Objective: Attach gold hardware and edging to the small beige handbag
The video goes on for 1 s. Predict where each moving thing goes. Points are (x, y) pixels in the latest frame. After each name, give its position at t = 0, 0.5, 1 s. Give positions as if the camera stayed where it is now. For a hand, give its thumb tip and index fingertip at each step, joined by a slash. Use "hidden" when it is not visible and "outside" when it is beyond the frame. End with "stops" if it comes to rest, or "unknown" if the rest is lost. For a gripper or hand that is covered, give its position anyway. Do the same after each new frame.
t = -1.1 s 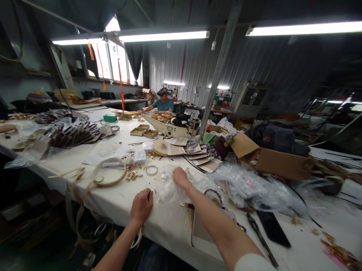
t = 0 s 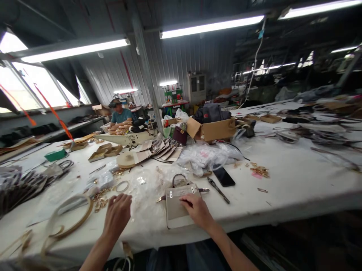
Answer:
left hand: (130, 201)/(133, 205) (101, 207)/(103, 207) (104, 222)/(105, 222)

